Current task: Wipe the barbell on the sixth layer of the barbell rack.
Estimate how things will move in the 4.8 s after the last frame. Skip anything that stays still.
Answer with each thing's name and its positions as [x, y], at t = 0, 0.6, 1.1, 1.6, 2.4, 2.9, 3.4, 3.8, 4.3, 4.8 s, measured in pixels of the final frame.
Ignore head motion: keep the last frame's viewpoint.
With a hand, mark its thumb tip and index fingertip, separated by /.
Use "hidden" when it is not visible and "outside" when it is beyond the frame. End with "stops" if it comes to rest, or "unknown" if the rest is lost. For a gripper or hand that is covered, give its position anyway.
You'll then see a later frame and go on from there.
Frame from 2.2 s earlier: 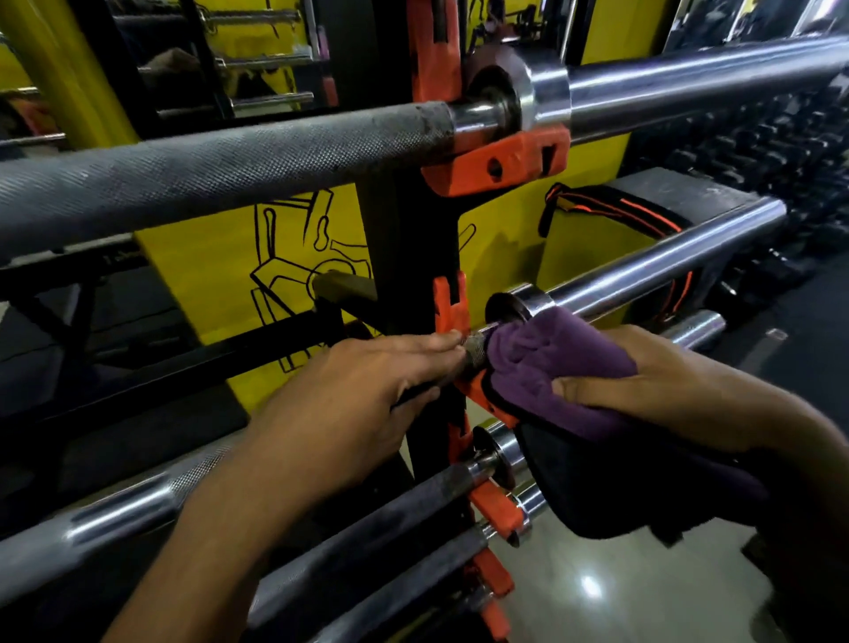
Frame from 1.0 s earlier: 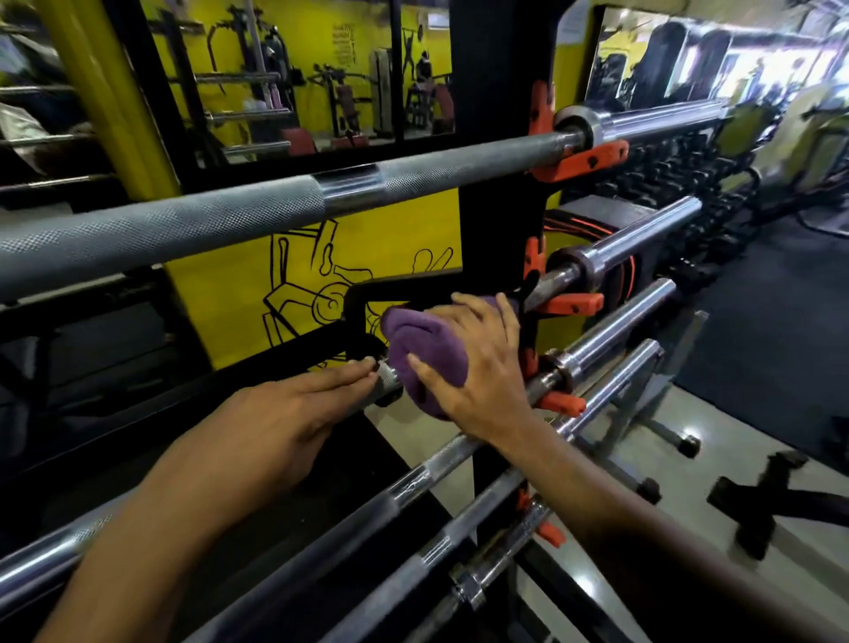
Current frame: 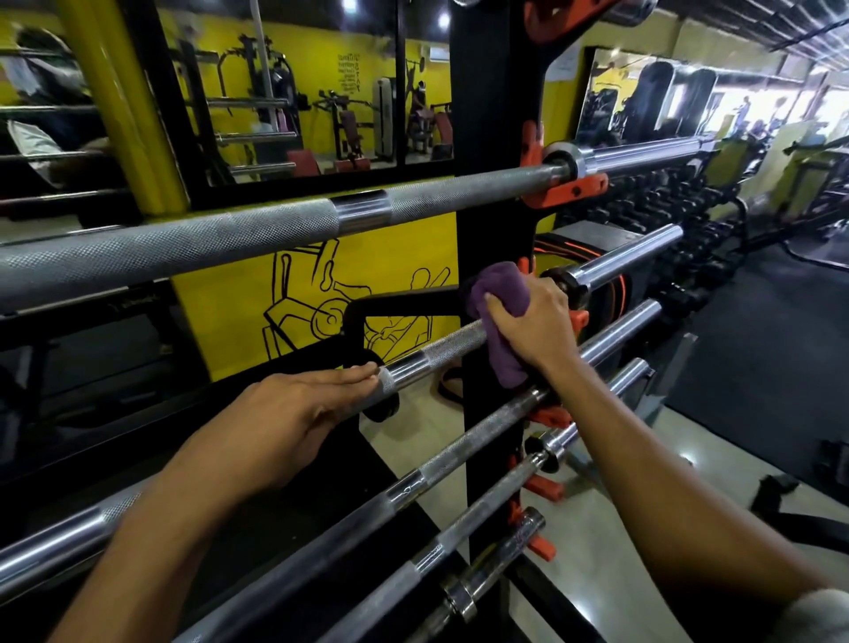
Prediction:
purple and black cleaning cloth: [500, 312] [503, 314] [524, 340] [514, 320] [435, 364] [442, 365] [449, 333] [364, 390] [117, 524] [395, 379]
left hand: [349, 410]/[386, 365] [351, 410]/[386, 365] [349, 414]/[386, 371] [346, 408]/[384, 366] [351, 406]/[387, 367] [366, 400]/[375, 369] [360, 392]/[339, 375] outside outside outside
right hand: [481, 298]/[491, 299] [498, 297]/[504, 297] [560, 322]/[525, 309] [535, 293]/[511, 294] [456, 327]/[438, 337] [454, 333]/[439, 338] [437, 407]/[423, 311] [382, 432]/[334, 351] [183, 532]/[105, 444] [407, 422]/[355, 338]

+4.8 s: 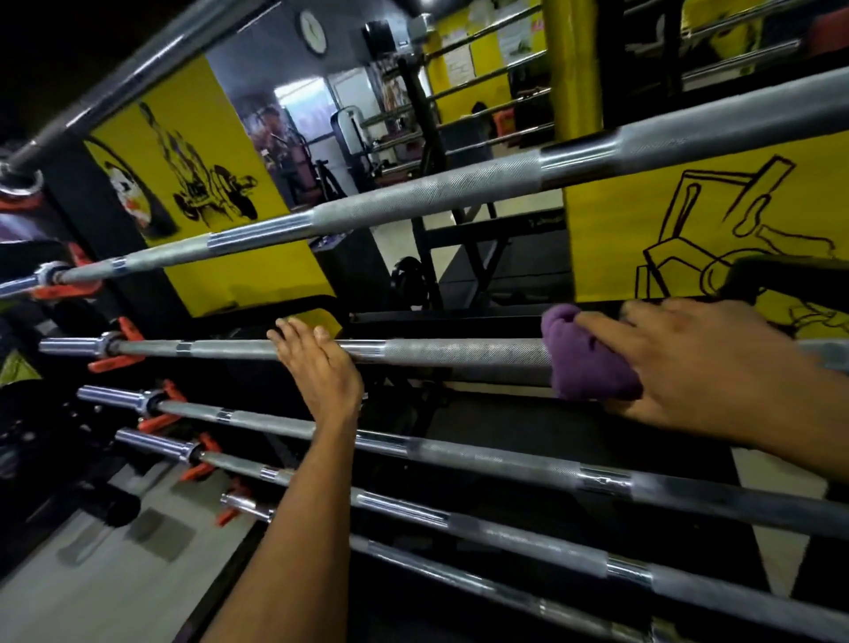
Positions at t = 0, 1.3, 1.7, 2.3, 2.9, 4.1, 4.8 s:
purple and black cleaning cloth: [584, 355] [391, 352] [409, 360] [272, 349] [275, 348] [219, 470] [169, 525]
left hand: [314, 330]/[289, 323] [312, 342]/[296, 322] [306, 356]/[290, 323] [232, 347]/[242, 332] [232, 353]/[241, 336] [216, 469]/[260, 409] [185, 493]/[201, 487]
right hand: [573, 403]/[560, 298] [406, 389]/[391, 320] [426, 420]/[400, 348] [264, 374]/[281, 327] [262, 370]/[289, 332] [224, 441]/[242, 442] [120, 521]/[221, 493]

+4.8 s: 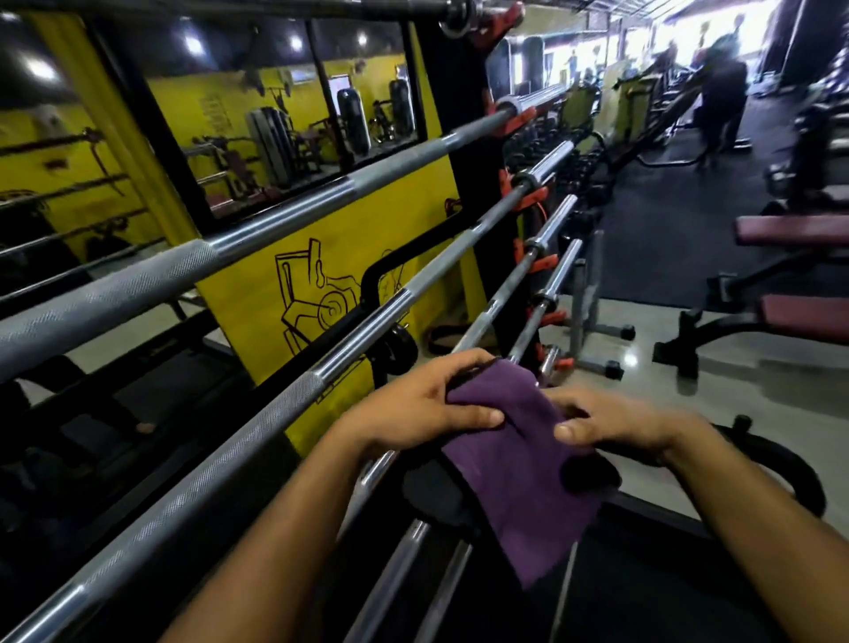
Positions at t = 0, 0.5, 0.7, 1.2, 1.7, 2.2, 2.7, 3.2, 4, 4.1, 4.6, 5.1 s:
purple and black cleaning cloth: [524, 464] [512, 351] [488, 284] [449, 281] [447, 274] [447, 276] [434, 278] [433, 277] [345, 356] [320, 387] [333, 374] [351, 382]
left hand: [504, 414]/[514, 369] [434, 319]/[439, 262] [415, 335]/[423, 288] [389, 335]/[416, 289] [390, 329]/[417, 283] [392, 328]/[416, 284] [320, 388]/[344, 342] [323, 383]/[347, 343] [221, 473]/[258, 430] [226, 472]/[257, 427] [225, 476]/[256, 430] [227, 480]/[258, 424]
right hand: [543, 440]/[496, 413] [524, 304]/[508, 316] [518, 245]/[505, 252] [478, 240]/[459, 253] [465, 239]/[452, 249] [470, 235]/[444, 252] [464, 239]/[435, 253] [455, 249]/[428, 266] [383, 320]/[345, 332] [371, 337]/[334, 346] [381, 320]/[352, 338] [364, 325]/[344, 353]

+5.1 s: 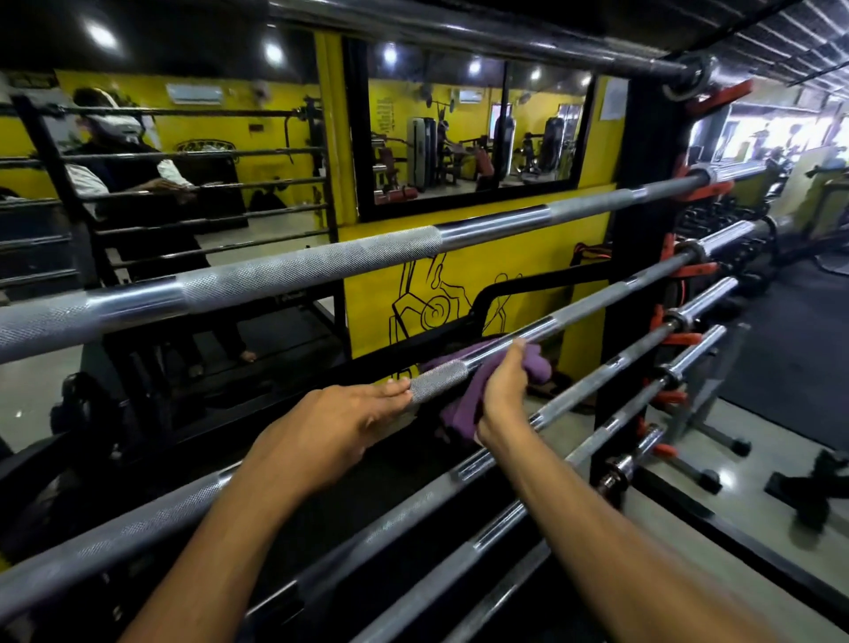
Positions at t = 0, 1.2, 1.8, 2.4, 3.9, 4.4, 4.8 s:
purple and black cleaning cloth: [480, 382] [393, 409] [395, 410] [314, 436] [272, 481] [192, 520] [55, 599]
left hand: [379, 421]/[418, 386] [90, 589]/[172, 491] [133, 567]/[182, 501] [129, 571]/[172, 501] outside outside outside
right hand: [514, 336]/[480, 355] [337, 426]/[374, 389] [344, 415]/[384, 383] [266, 436]/[308, 383] [71, 540]/[162, 499] [65, 578]/[135, 514] outside

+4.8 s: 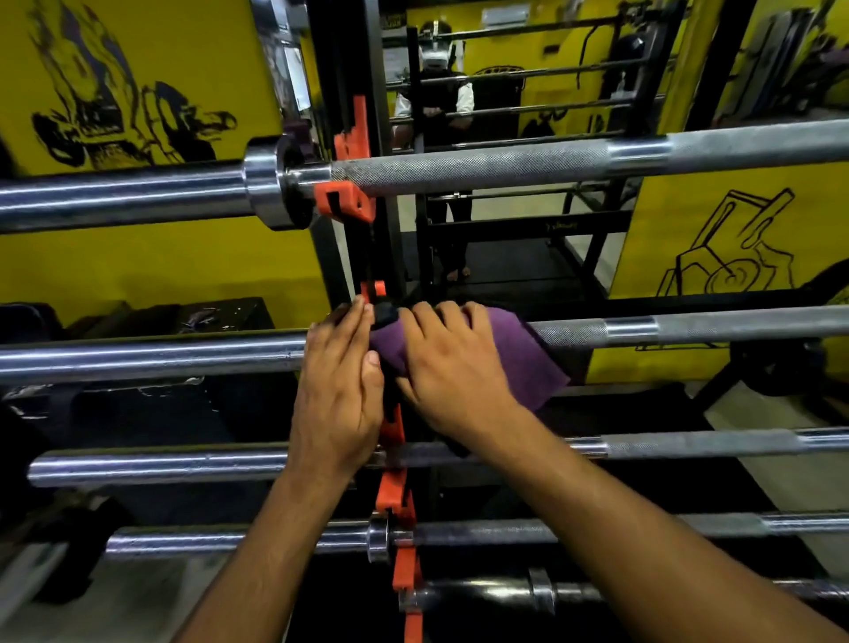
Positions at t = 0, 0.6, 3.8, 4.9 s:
purple and black cleaning cloth: [497, 355] [487, 354] [704, 325] [672, 440]
left hand: [367, 351]/[365, 306] [369, 352]/[366, 308] [544, 354]/[617, 322] [541, 433]/[572, 365]
right hand: [401, 374]/[418, 326] [400, 380]/[407, 326] [789, 321]/[744, 311] [694, 403]/[679, 369]

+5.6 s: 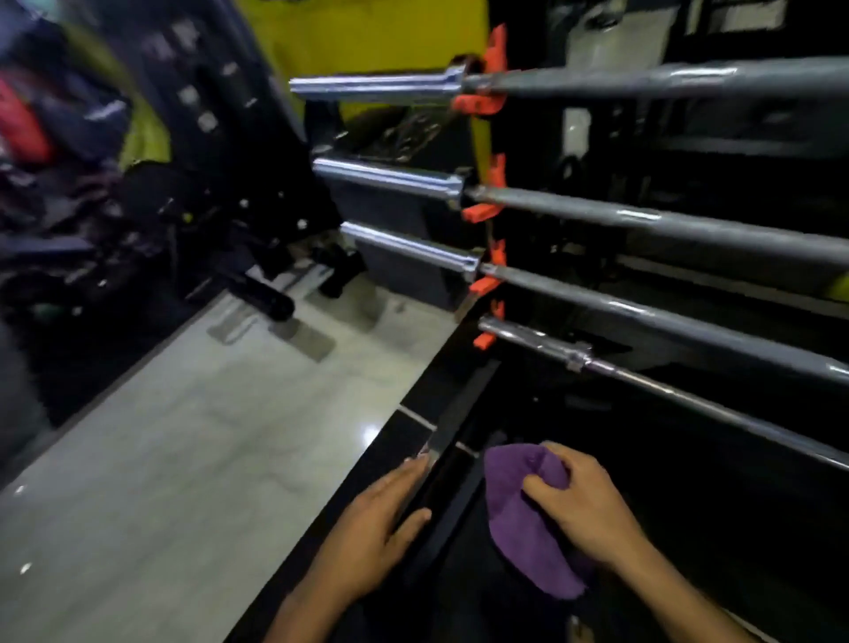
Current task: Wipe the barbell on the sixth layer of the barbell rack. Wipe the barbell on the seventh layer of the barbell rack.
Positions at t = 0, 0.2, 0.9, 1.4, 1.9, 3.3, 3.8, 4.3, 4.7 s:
purple and black cleaning cloth: [528, 514] [425, 549] outside [193, 535] [181, 409] hidden [743, 91] [590, 96] [583, 80]
left hand: [431, 509]/[429, 454] [314, 622]/[310, 554] outside [98, 583]/[111, 543] [148, 410]/[159, 381] unknown
right hand: [522, 483]/[521, 480] [424, 526]/[415, 525] [117, 610]/[124, 587] [197, 528]/[188, 523] [195, 388]/[187, 380] unknown

